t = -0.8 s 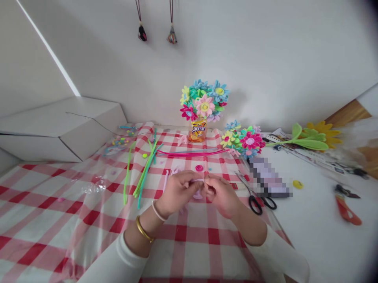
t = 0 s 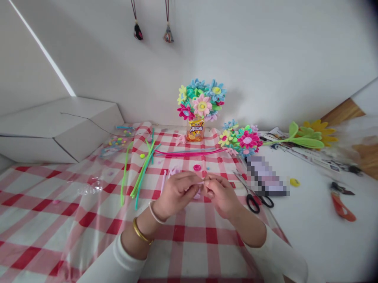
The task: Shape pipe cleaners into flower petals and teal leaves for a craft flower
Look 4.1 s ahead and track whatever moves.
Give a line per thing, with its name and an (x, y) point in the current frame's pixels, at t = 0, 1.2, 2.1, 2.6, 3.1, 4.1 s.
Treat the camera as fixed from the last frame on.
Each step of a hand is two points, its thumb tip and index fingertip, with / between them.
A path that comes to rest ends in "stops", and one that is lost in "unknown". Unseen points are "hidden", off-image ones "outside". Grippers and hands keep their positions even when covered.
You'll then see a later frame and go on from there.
lilac pipe cleaner: (201, 183) (199, 177) (198, 178) (198, 173) stops
left hand: (202, 185)/(204, 184) (198, 175)/(198, 178) (194, 173)/(195, 177) (200, 178)/(201, 176) (200, 176)/(200, 177) (200, 176)/(201, 180)
right hand: (206, 183)/(211, 192) (205, 175)/(203, 177) (205, 178)/(202, 181) stops

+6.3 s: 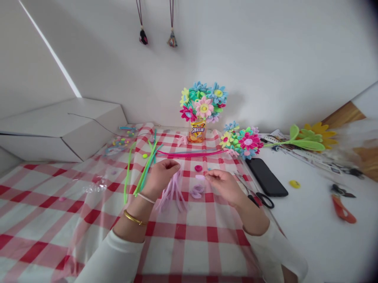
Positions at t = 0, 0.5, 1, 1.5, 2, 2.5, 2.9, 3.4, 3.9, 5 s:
lilac pipe cleaner: hidden hidden (179, 190) (195, 199) (195, 198) (190, 170) (189, 176) (190, 176) (188, 174) (191, 176)
left hand: (181, 166)/(179, 169) (181, 180)/(173, 185) (179, 176)/(175, 181) (200, 190)/(196, 193) (202, 192)/(197, 194) (192, 169)/(189, 173) (187, 165)/(186, 169) (188, 164)/(187, 169) (184, 161)/(185, 164) (188, 165)/(186, 172)
right hand: (207, 176)/(204, 177) (203, 177)/(200, 177) (206, 174)/(202, 174) (205, 175)/(204, 177) (210, 171)/(207, 169) (210, 171)/(209, 172) (198, 183)/(198, 186) (195, 185)/(198, 188) (200, 179)/(197, 182) (197, 184)/(199, 187)

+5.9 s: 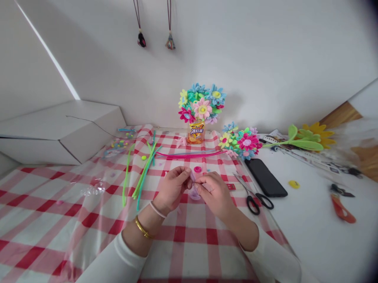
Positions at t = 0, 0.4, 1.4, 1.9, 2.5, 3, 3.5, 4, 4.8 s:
lilac pipe cleaner: (193, 178) (191, 189) (199, 182) (195, 185) (191, 191) (198, 185) (198, 178) (200, 173) (196, 171)
left hand: (193, 169)/(192, 175) (193, 172)/(194, 176) (199, 182)/(198, 186) (198, 182)/(196, 189) (195, 188)/(199, 193) (197, 185)/(196, 195) (197, 181)/(197, 185) (200, 181)/(205, 181) (199, 178)/(199, 177)
right hand: (198, 184)/(194, 186) (210, 173)/(210, 171) (207, 177)/(207, 173) (203, 183)/(201, 173) (204, 184)/(198, 177) (204, 183)/(201, 183) (205, 181)/(200, 181) (204, 178)/(212, 173) (204, 178)/(213, 173)

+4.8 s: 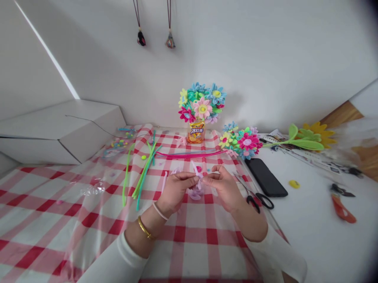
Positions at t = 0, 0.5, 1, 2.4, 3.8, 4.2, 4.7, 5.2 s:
lilac pipe cleaner: (196, 171) (201, 171) (204, 184) (201, 187) (197, 187) (196, 188) (201, 185) (198, 187)
left hand: (199, 178)/(199, 177) (202, 180)/(202, 182) (204, 189)/(203, 195) (202, 191)/(202, 195) (200, 188)/(198, 191) (198, 191)/(197, 193) (200, 186)/(203, 188) (199, 183)/(198, 188)
right hand: (204, 178)/(213, 172) (202, 183)/(210, 175) (209, 174)/(210, 171) (204, 193)/(203, 196) (201, 186)/(197, 188) (200, 192)/(198, 196) (203, 184)/(211, 191) (203, 186)/(204, 193)

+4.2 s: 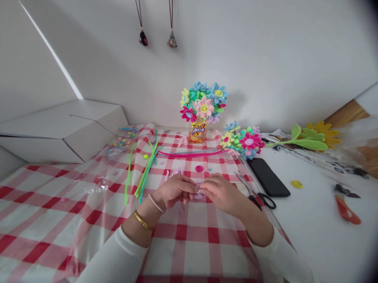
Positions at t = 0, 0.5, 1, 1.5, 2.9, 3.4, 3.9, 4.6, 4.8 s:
lilac pipe cleaner: (198, 187) (202, 184) (200, 186) (201, 180) (200, 178) (200, 175) stops
left hand: (200, 190)/(199, 192) (202, 185)/(205, 187) (201, 182)/(200, 187) (202, 179)/(201, 183) (199, 174)/(198, 179) (197, 172)/(197, 178) (197, 172)/(198, 177) (201, 178)/(201, 177) (202, 178)/(202, 178)
right hand: (202, 191)/(200, 195) (205, 183)/(212, 190) (204, 185)/(205, 192) (206, 179)/(205, 183) (206, 176)/(204, 179) stops

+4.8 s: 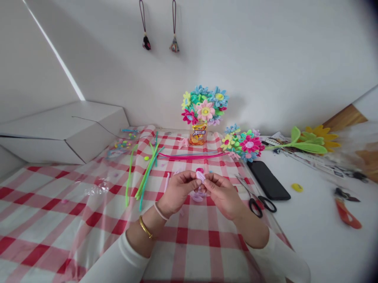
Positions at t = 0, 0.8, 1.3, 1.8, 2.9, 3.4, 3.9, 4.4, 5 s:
lilac pipe cleaner: (200, 176) (199, 180) (200, 180) (201, 179) (200, 186) hidden hidden hidden hidden
teal pipe cleaner: (148, 175) (148, 175) (148, 175) (153, 162) (154, 164) (197, 189) (202, 186) (206, 183) (205, 183)
left hand: (203, 181)/(203, 180) (200, 177)/(199, 179) (201, 179)/(199, 180) (158, 162)/(157, 161) (157, 161)/(156, 164) (198, 190)/(198, 192) (200, 189)/(200, 188) (205, 185)/(208, 188) (206, 185)/(209, 188)
right hand: (205, 180)/(204, 182) (204, 184)/(202, 186) (203, 184)/(202, 186) (208, 182)/(204, 182) (210, 178)/(206, 177) (210, 181)/(200, 180) (210, 186)/(206, 187) (209, 181)/(210, 184) (208, 180)/(204, 179)

